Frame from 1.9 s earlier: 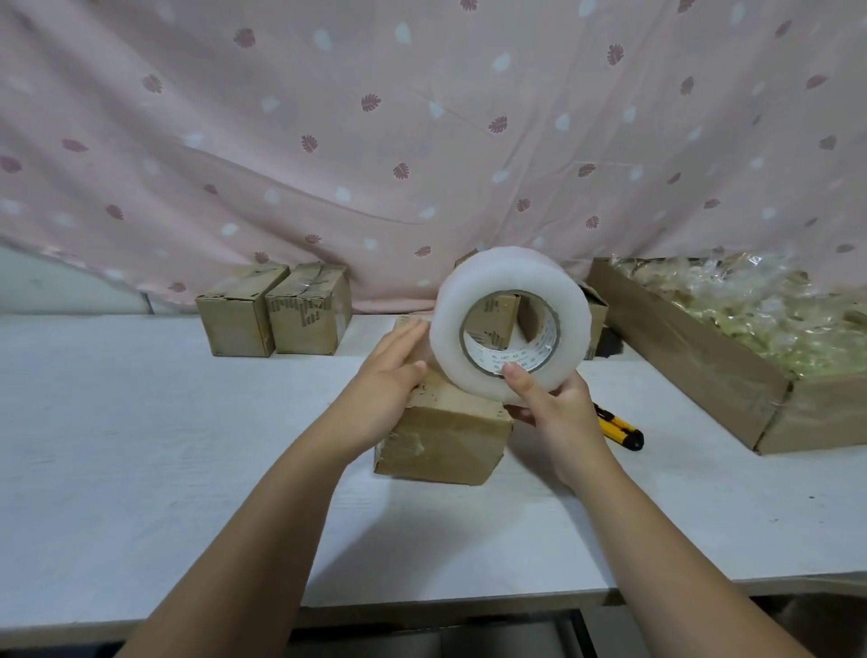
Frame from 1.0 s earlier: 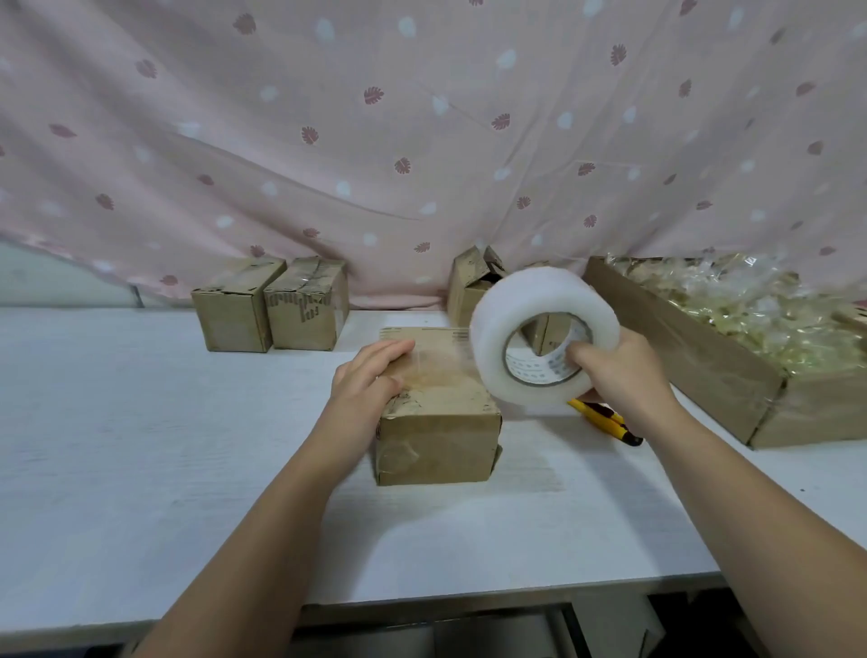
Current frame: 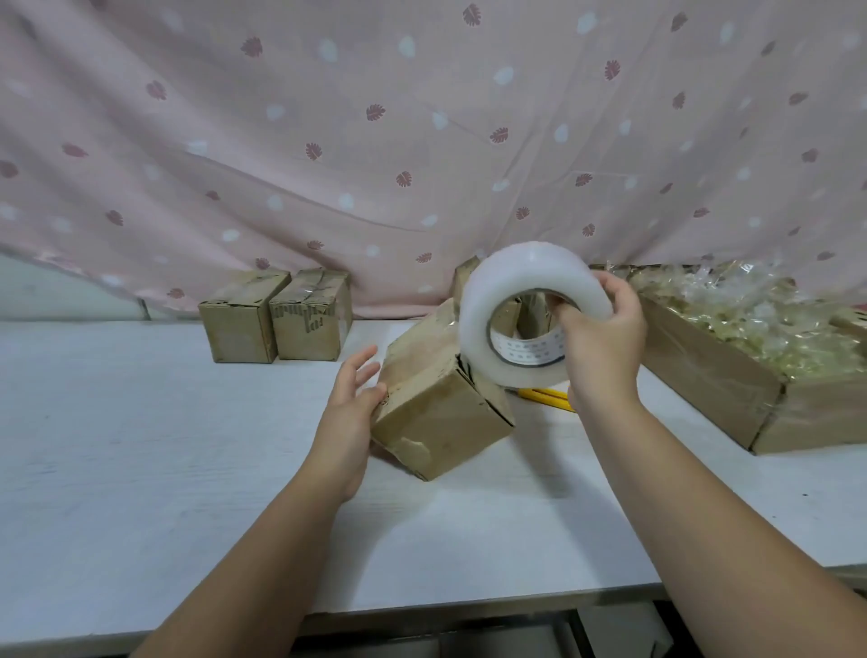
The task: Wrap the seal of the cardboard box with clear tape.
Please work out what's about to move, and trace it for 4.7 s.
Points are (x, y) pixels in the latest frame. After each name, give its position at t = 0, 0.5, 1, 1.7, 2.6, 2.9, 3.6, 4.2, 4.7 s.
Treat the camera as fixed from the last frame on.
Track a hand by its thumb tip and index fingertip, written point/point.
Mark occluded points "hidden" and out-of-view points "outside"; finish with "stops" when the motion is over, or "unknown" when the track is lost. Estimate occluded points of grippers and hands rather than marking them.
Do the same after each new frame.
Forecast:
small cardboard box: (436, 396) (425, 407) (417, 418) (422, 421) (425, 410) (423, 407) (413, 416) (376, 420) (319, 404)
roll of clear tape: (532, 316) (478, 294) (421, 299) (426, 297) (538, 359) (531, 380) (532, 379) (554, 392) (500, 395)
left hand: (379, 383)/(385, 343) (369, 376)/(387, 378) (394, 388)/(399, 336) (402, 365)/(392, 324) (386, 362)/(402, 338) (384, 363)/(401, 336) (458, 373)/(449, 330) (422, 370)/(428, 331) (350, 366)/(359, 342)
right hand: (552, 297)/(579, 270) (486, 281)/(525, 236) (416, 324)/(440, 291) (441, 312)/(444, 294) (548, 362)/(555, 343) (549, 382)/(553, 351) (559, 384)/(564, 363) (587, 387)/(597, 345) (518, 389)/(543, 345)

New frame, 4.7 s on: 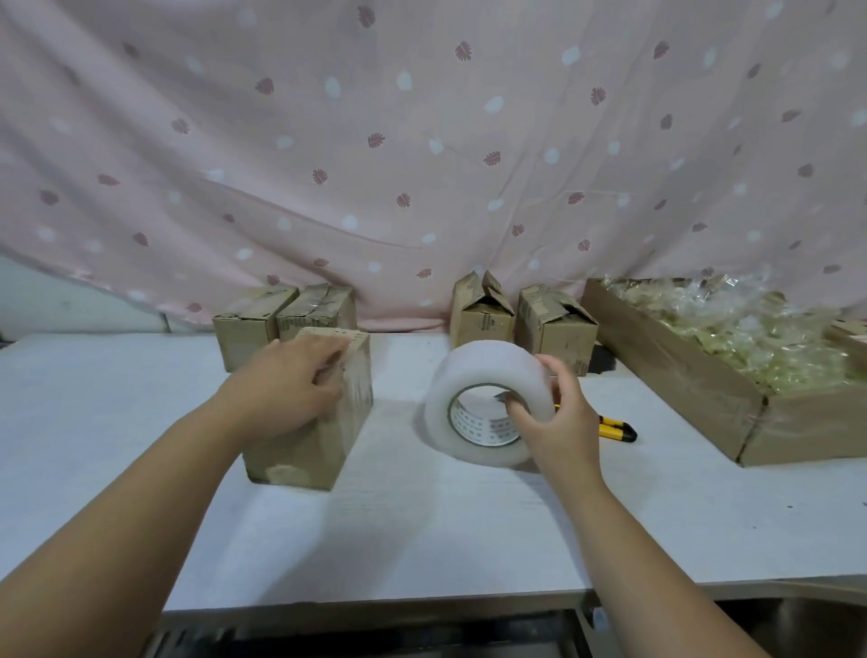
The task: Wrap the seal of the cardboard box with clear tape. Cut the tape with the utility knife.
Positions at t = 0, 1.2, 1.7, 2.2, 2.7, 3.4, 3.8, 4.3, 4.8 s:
small cardboard box: (314, 410) (323, 377) stops
roll of clear tape: (489, 404) (468, 428) (493, 438) stops
yellow utility knife: (606, 427) (606, 427) (574, 398) (543, 368) (422, 318) (406, 323) (455, 328) (571, 434) (564, 429)
left hand: (343, 375)/(354, 353) (370, 371)/(344, 363) (395, 362)/(354, 359) (393, 376)/(352, 356) (398, 374)/(342, 330) (407, 374)/(341, 319) (405, 360)/(341, 311) (402, 362)/(352, 327) (400, 355)/(354, 340)
right hand: (504, 398)/(528, 356) (526, 398)/(484, 403) (532, 401)/(525, 379) (529, 363)/(530, 369) (439, 322)/(430, 325) (416, 326)/(396, 344) (465, 333)/(462, 340) (525, 407)/(529, 411) (504, 358)/(504, 351)

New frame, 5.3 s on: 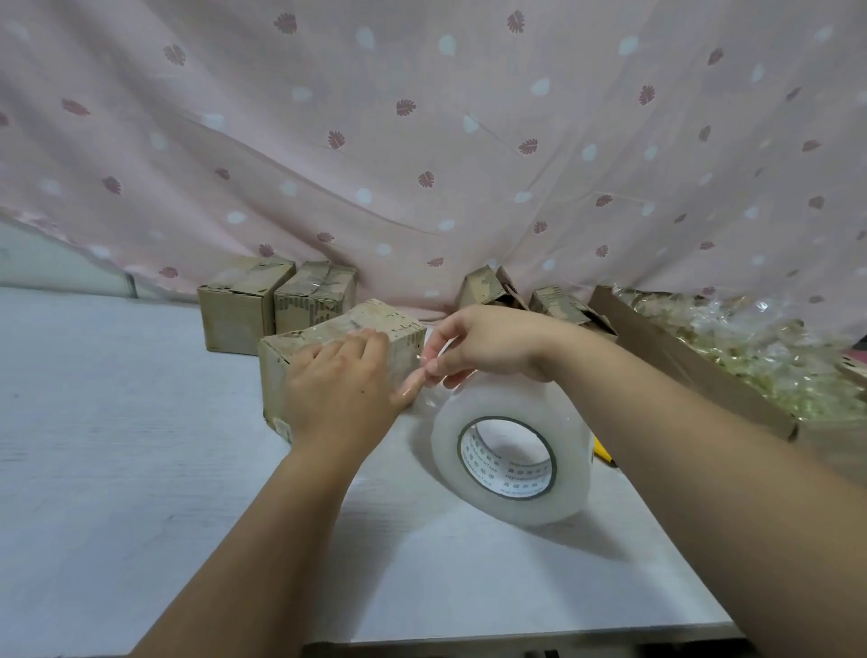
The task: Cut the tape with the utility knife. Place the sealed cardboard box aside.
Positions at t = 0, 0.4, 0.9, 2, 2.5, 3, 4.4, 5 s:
small cardboard box: (339, 369) (343, 371) (344, 370) (386, 402) (399, 397) stops
roll of clear tape: (511, 449) (511, 449) (511, 449) (511, 449) (511, 449) (511, 449) (568, 422) (545, 383)
left hand: (422, 359)/(368, 347) (403, 377)/(369, 351) (369, 371)/(365, 367) (360, 352)/(381, 356) (429, 357)/(428, 359) (471, 346)/(480, 365) (345, 314)/(365, 344) (316, 328)/(327, 358)
right hand: (425, 372)/(421, 372) (435, 363)/(433, 366) (430, 352)/(434, 360) (442, 351)/(445, 364) (483, 354)/(486, 362) (476, 359)/(467, 354) (612, 421)/(611, 363) (579, 360)/(566, 304)

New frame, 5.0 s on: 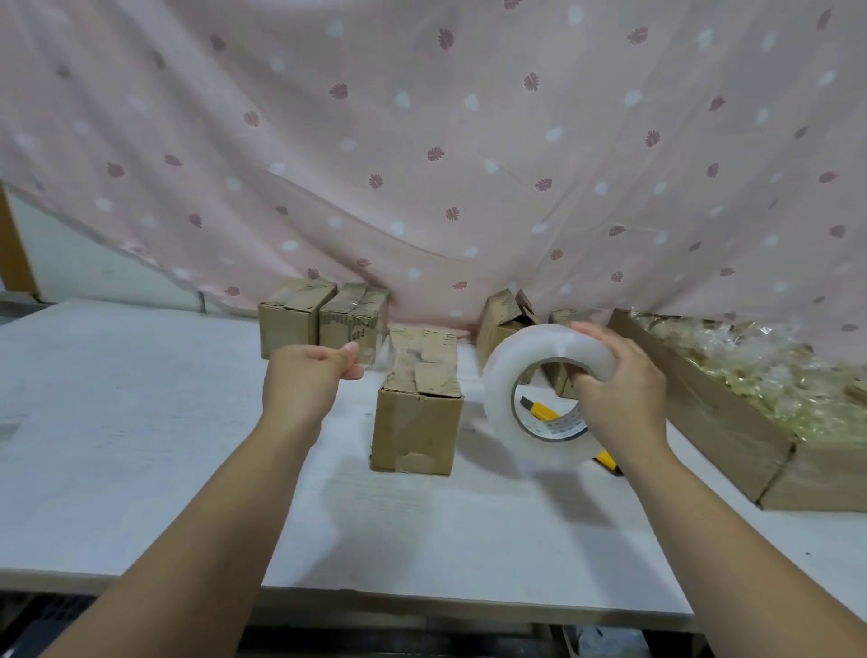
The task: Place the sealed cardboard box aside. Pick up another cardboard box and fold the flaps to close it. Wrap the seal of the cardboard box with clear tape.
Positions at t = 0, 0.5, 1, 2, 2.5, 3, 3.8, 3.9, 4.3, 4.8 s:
small cardboard box: (419, 400) (419, 400) (419, 400) (434, 394) (421, 393) (414, 391) (414, 388) (422, 387) (453, 440) (440, 440)
roll of clear tape: (553, 395) (534, 425) (522, 434) (534, 435) (517, 429) (508, 426) (536, 414) (537, 404) (511, 363) (455, 358)
left hand: (354, 339)/(362, 363) (358, 370)/(364, 385) (372, 383)/(377, 418) (482, 389)/(429, 397) (462, 429)/(426, 368) (454, 388)/(420, 360) (452, 409)/(423, 351) (452, 406)/(420, 348) (433, 405)/(439, 409) (445, 420)/(416, 398)
right hand: (579, 373)/(568, 323) (558, 401)/(551, 360) (550, 418)/(543, 370) (544, 432)/(584, 383) (506, 458)/(543, 404) (512, 446)/(533, 421) (544, 421)/(574, 376) (548, 409)/(579, 361) (515, 338)/(539, 300) (459, 386)/(476, 372)

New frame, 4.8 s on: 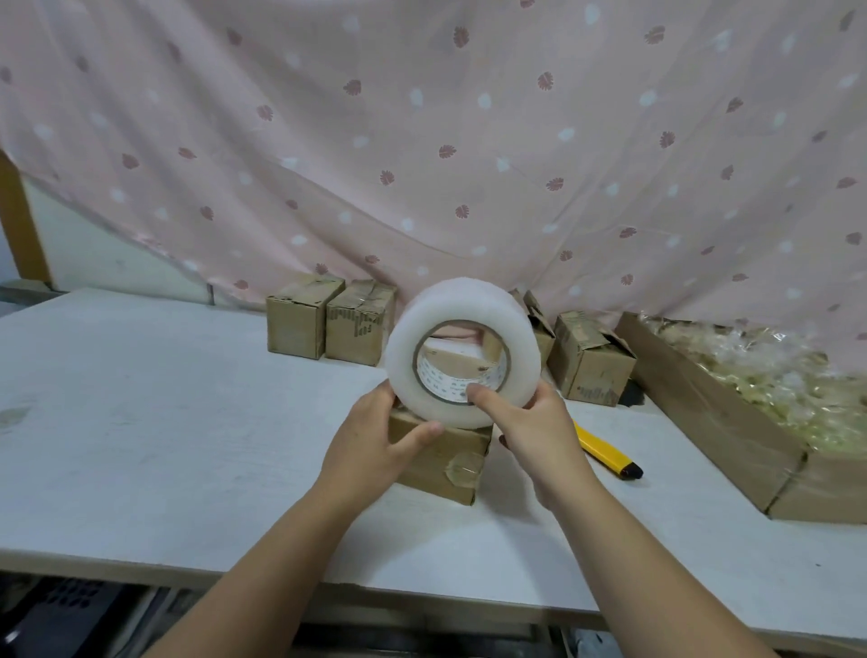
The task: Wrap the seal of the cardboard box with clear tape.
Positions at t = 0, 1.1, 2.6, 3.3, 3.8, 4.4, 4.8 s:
small cardboard box: (444, 437) (446, 421) (438, 405) (476, 420) (473, 416) (466, 423) (465, 423)
roll of clear tape: (462, 354) (574, 396) (564, 436) (480, 318) (496, 330) (488, 336) (509, 335)
left hand: (449, 416)/(421, 395) (438, 412)/(419, 397) (491, 422)/(483, 397) (453, 393)/(439, 388) (461, 401)/(439, 377) (483, 418)/(429, 365) (479, 415)/(456, 374)
right hand: (465, 383)/(482, 370) (596, 391)/(596, 374) (584, 436)/(597, 416) (500, 275)/(514, 257) (490, 354)/(491, 349) (495, 345)/(488, 350) (518, 327)/(512, 334)

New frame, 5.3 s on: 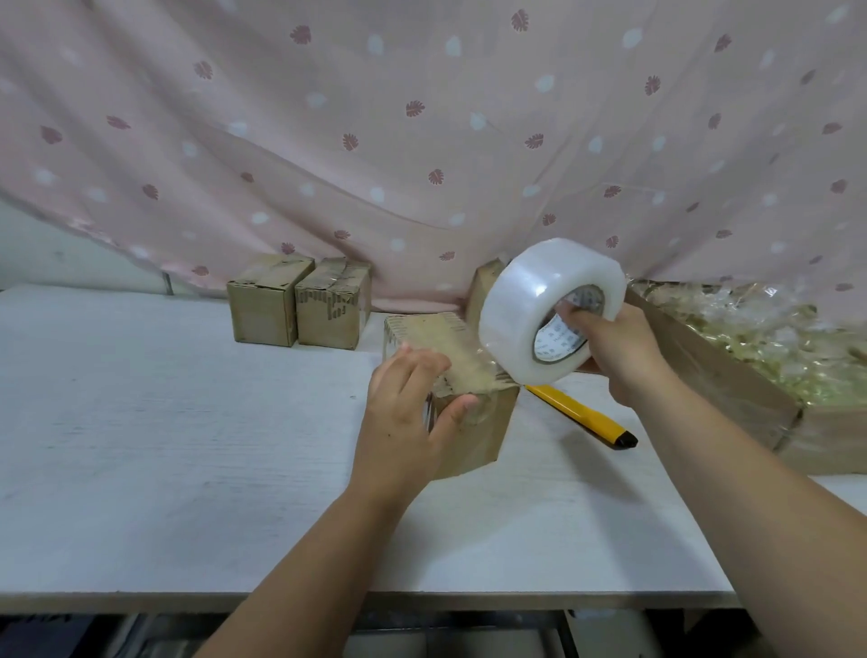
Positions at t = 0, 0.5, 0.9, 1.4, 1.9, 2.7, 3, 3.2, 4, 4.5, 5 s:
small cardboard box: (450, 391) (451, 393) (451, 393) (444, 391) (446, 393) (427, 389) (419, 383) (406, 378) (406, 414) (410, 416) (410, 403)
roll of clear tape: (553, 312) (571, 330) (569, 363) (562, 394) (558, 397) (550, 397) (538, 388) (531, 360) (431, 326) (445, 324) (518, 332)
left hand: (472, 390)/(448, 368) (472, 392)/(449, 358) (474, 397)/(445, 351) (454, 384)/(439, 352) (455, 376)/(464, 369) (495, 396)/(487, 352) (473, 379)/(472, 337) (452, 368)/(449, 324) (410, 395)/(376, 357) (412, 395)/(403, 361) (417, 405)/(392, 347)
right hand: (555, 299)/(559, 293) (576, 312)/(587, 309) (569, 349)/(581, 347) (573, 385)/(581, 383) (565, 392)/(600, 379) (564, 395)/(582, 393) (550, 396)/(573, 372) (552, 360)/(576, 332) (427, 342)/(445, 323) (463, 347)/(465, 326) (532, 343)/(534, 328)

